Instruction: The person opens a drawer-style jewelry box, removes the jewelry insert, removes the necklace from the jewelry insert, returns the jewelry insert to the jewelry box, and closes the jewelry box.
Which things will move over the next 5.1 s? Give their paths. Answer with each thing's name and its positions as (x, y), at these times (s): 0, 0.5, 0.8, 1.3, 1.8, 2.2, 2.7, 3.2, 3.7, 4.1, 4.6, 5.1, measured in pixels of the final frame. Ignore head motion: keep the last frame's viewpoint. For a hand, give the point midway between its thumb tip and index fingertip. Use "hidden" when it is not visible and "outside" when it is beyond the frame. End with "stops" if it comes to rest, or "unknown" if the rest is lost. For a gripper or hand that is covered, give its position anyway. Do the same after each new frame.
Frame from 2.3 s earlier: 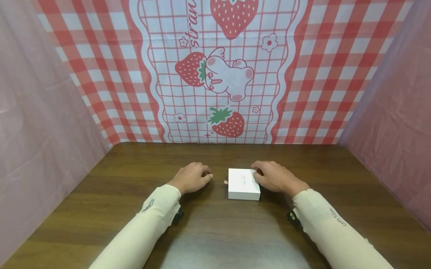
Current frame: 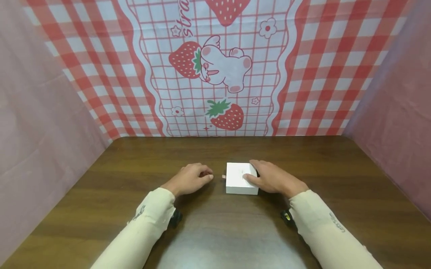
left hand: (217, 175) (219, 175) (220, 176) (223, 176) (227, 176) (229, 176) (228, 178) (228, 178) (224, 178) (223, 179) stops

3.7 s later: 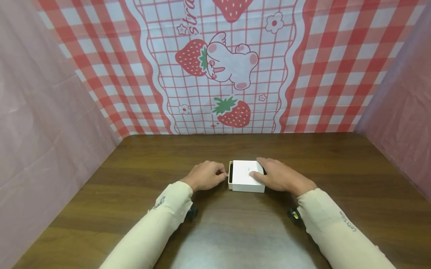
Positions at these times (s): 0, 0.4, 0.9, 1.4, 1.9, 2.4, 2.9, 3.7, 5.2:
tan jewelry box drawer: (231, 176) (231, 176) (230, 176) (230, 176) (229, 176) (227, 176) (226, 176) (224, 176) (222, 176)
left hand: (230, 176) (229, 176) (228, 177) (226, 177) (226, 178) (223, 178) (220, 177) (215, 177) (210, 177)

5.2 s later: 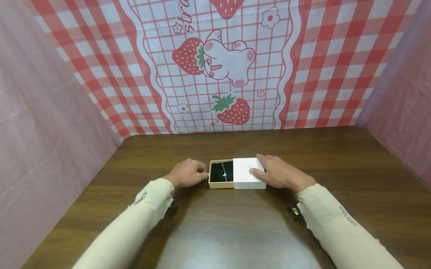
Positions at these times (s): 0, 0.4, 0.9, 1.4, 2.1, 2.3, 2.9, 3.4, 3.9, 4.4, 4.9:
left hand: (210, 175) (210, 176) (210, 177) (209, 177) (206, 176) (206, 175) (206, 170) (208, 165) (216, 167) (222, 169) (223, 173)

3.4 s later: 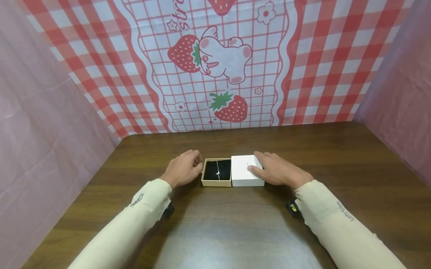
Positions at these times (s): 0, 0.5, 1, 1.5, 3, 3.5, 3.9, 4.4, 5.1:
left hand: (206, 163) (214, 165) (220, 167) (221, 171) (222, 170) (222, 170) (221, 169) (221, 172) (220, 173)

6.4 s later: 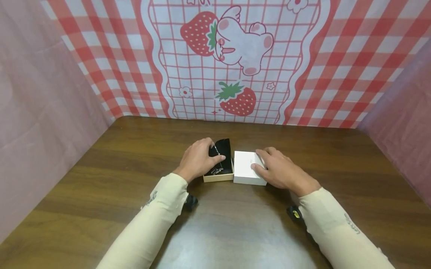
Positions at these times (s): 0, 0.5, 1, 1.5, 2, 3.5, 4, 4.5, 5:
black foam jewelry insert: (220, 152) (220, 146) (222, 146) (225, 146) (228, 148) (236, 157) stops
silver necklace: (220, 156) (220, 153) (223, 154) (226, 154) (227, 155) (235, 159) stops
left hand: (223, 152) (223, 146) (225, 148) (228, 148) (232, 150) (241, 160) (241, 160) (242, 159) (241, 154)
right hand: (258, 158) (257, 159) (257, 159) (255, 158) (252, 158) (250, 162) (248, 162) stops

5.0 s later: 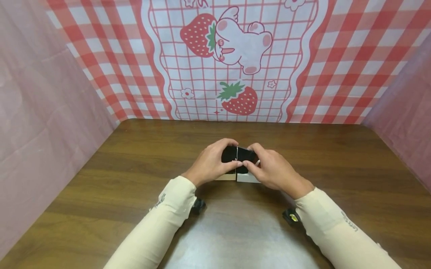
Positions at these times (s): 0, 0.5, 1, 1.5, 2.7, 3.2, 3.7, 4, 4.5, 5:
silver necklace: (237, 158) (236, 155) (236, 154) (235, 154) (232, 154) (233, 153) (232, 153) (231, 153) (230, 153) (227, 153)
left hand: (243, 153) (241, 149) (239, 147) (234, 147) (235, 150) (235, 151) (235, 151) (233, 151) (230, 151) (228, 150)

